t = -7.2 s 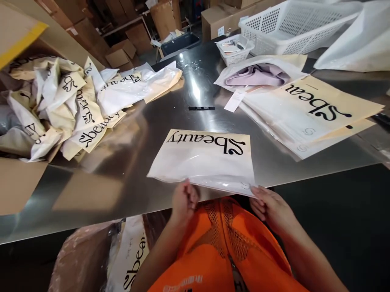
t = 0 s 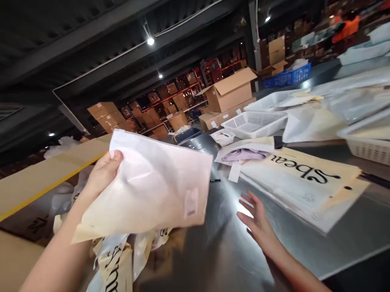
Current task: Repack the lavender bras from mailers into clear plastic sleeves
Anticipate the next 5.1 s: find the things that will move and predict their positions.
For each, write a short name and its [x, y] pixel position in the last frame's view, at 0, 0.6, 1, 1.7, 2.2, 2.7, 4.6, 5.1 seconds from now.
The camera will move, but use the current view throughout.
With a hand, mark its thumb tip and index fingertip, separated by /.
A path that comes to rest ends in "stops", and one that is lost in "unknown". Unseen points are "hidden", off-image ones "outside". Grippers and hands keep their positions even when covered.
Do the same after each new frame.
cream and white Sbeauty zip bag: [152, 187] [233, 241] [221, 242] [223, 237] [225, 235] [238, 233] [216, 223] [223, 228]
lavender bra: hidden hidden hidden hidden hidden hidden [255, 246] [245, 215]
left hand: [126, 150]/[129, 152] [234, 190]/[235, 185] outside/[229, 279] [265, 211]/[269, 215] [255, 190]/[255, 197] [257, 181]/[255, 178] [200, 197]/[200, 197] unknown
right hand: [240, 208]/[246, 191] outside [262, 273]/outside [271, 216]/[271, 227] [255, 236]/[259, 247] [249, 249]/[254, 264] [257, 218]/[252, 221] [256, 197]/[245, 197]

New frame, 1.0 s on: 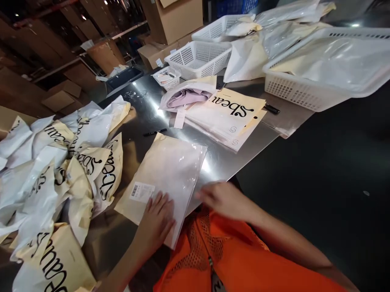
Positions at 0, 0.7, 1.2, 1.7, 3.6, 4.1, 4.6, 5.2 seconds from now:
cream and white Sbeauty zip bag: [165, 182] [168, 178] [167, 177] [176, 172] [164, 168] [165, 173] [167, 181] [167, 181]
lavender bra: hidden hidden hidden hidden [192, 175] [181, 156] [173, 168] [172, 173]
left hand: [171, 217]/[174, 202] [202, 146]/[205, 148] [195, 130]/[195, 137] [197, 120]/[196, 118] [144, 150]/[145, 150] unknown
right hand: [194, 193]/[204, 199] [206, 149]/[206, 156] [192, 168]/[195, 174] [186, 180]/[191, 186] [194, 154]/[191, 157] [191, 136]/[181, 138] [195, 182]/[193, 179] [186, 163]/[179, 160]

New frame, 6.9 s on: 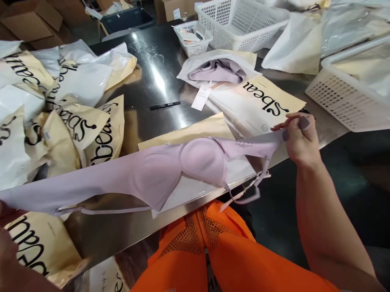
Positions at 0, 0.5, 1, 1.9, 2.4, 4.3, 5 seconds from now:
cream and white Sbeauty zip bag: [195, 166] [195, 166] [195, 166] [195, 166] [195, 166] [208, 177] [169, 177]
lavender bra: [181, 166] [181, 156] [182, 151] [185, 158] [181, 156] hidden [249, 125]
right hand: [289, 117]/[290, 119] [325, 70]/[301, 81] [294, 58]/[276, 72] [250, 127]/[251, 123] [175, 157]/[163, 144] unknown

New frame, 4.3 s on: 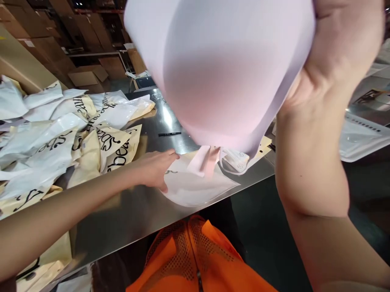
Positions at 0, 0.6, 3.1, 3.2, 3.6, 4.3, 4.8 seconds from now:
cream and white Sbeauty zip bag: [195, 182] [167, 174] [182, 174] [187, 165] [294, 60] hidden hidden
cream and white Sbeauty zip bag: hidden hidden hidden hidden hidden [49, 160] outside
left hand: [165, 190]/[179, 158] [160, 180]/[172, 155] unknown

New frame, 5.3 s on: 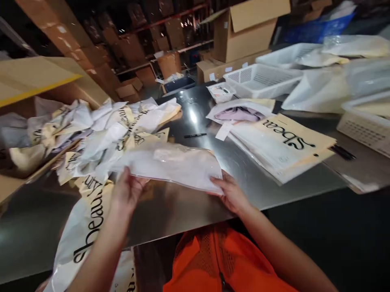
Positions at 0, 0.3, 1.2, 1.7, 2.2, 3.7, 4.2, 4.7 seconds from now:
cream and white Sbeauty zip bag: [171, 165] [189, 174] [218, 182] [234, 184] [230, 187] [219, 187] [214, 190] [203, 192]
lavender bra: hidden hidden hidden [229, 185] [210, 191] hidden hidden [216, 150]
right hand: [211, 176]/[208, 170] [232, 191]/[233, 199] [259, 185]/[273, 183] [266, 183]/[281, 170] [211, 183]/[206, 174] unknown

